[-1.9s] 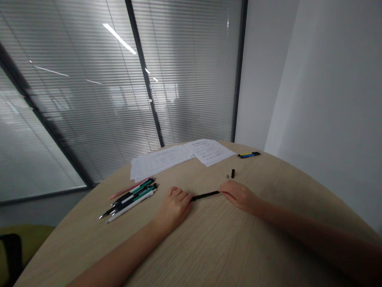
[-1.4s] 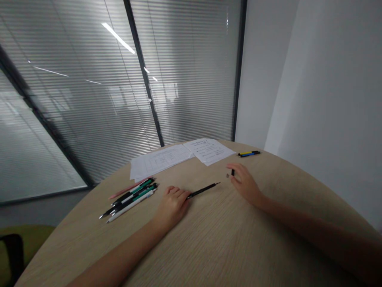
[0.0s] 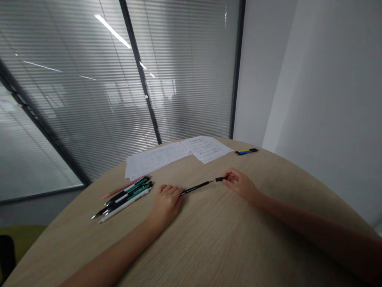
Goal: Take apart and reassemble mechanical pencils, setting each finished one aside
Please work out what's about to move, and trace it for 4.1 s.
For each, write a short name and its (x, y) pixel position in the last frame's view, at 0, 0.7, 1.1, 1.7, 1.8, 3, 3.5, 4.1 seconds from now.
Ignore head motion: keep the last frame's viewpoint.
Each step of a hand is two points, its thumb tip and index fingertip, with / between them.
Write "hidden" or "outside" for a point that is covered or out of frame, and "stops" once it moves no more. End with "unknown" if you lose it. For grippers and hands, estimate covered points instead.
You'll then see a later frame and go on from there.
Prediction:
black mechanical pencil: (193, 189) (196, 191) (197, 191) (201, 199) (202, 199) (195, 189) stops
black pencil grip sleeve: (220, 179) (217, 184) (217, 185) (215, 197) (215, 197) hidden hidden hidden
small metal pencil tip cone: (225, 173) (225, 173) (225, 173) (225, 173) (225, 173) (219, 178) (217, 183) (216, 184)
left hand: (181, 195)/(185, 193) (184, 196)/(187, 194) (184, 197)/(188, 194) (190, 202)/(194, 200) (190, 203)/(195, 201) (184, 195)/(187, 193) stops
right hand: (224, 181)/(223, 179) (222, 186)/(219, 185) (222, 186)/(219, 185) (217, 199)/(212, 197) (218, 199)/(212, 198) (222, 181)/(219, 178) (221, 184)/(215, 184) (221, 184)/(215, 185)

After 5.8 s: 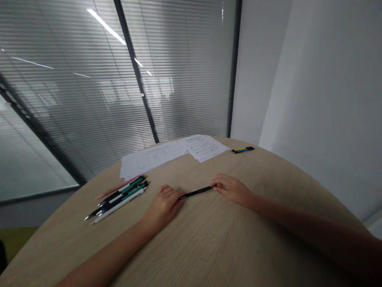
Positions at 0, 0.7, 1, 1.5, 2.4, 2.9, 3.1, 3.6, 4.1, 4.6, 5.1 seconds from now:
right hand: (215, 188)/(211, 189) (213, 189)/(215, 185) (212, 188)/(214, 186) (213, 186)/(211, 187) (213, 185)/(220, 195) (212, 188)/(211, 186) (213, 186)/(213, 187) (213, 182)/(211, 188) (214, 184)/(219, 197) (214, 186)/(218, 194) (217, 181)/(219, 190)

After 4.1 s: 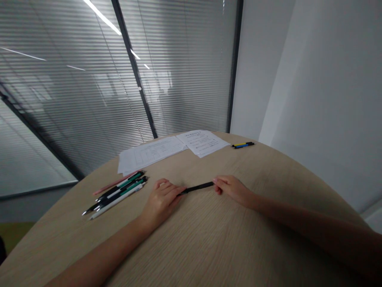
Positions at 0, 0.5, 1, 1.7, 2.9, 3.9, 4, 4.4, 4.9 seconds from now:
black mechanical pencil: (196, 188) (195, 187) (195, 186) (189, 196) (224, 158) stops
left hand: (182, 193)/(186, 190) (182, 193)/(186, 190) (182, 192)/(183, 189) (183, 200)/(184, 199) (182, 195)/(186, 189) (192, 207)/(189, 186) stops
right hand: (213, 179)/(218, 192) (213, 181)/(218, 189) (217, 176)/(218, 185) (196, 203)/(185, 196) (222, 133)/(228, 147) (228, 128)/(230, 146) (228, 128)/(230, 146) (225, 131)/(230, 147) (225, 133)/(231, 146)

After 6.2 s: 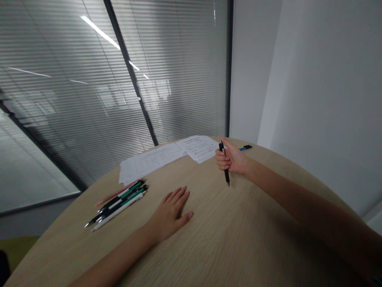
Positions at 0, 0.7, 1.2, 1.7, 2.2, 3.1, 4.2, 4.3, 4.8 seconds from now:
black mechanical pencil: (225, 163) (224, 163) (229, 161) (249, 156) (253, 158) hidden (242, 152) (242, 152) (236, 154)
right hand: (220, 138)/(226, 153) (218, 142)/(220, 153) (223, 154)/(221, 152) (250, 157)/(245, 156) (257, 158)/(249, 156) unknown

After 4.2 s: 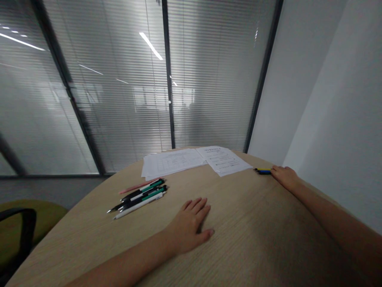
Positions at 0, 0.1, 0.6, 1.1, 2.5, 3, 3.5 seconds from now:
green and black mechanical pencil: (146, 188) (146, 188) (146, 188) (146, 188) (148, 184) (163, 183) (187, 181)
right hand: (276, 173)/(273, 175) (276, 173)/(272, 175) (264, 173)/(259, 170) (241, 190)/(238, 187) stops

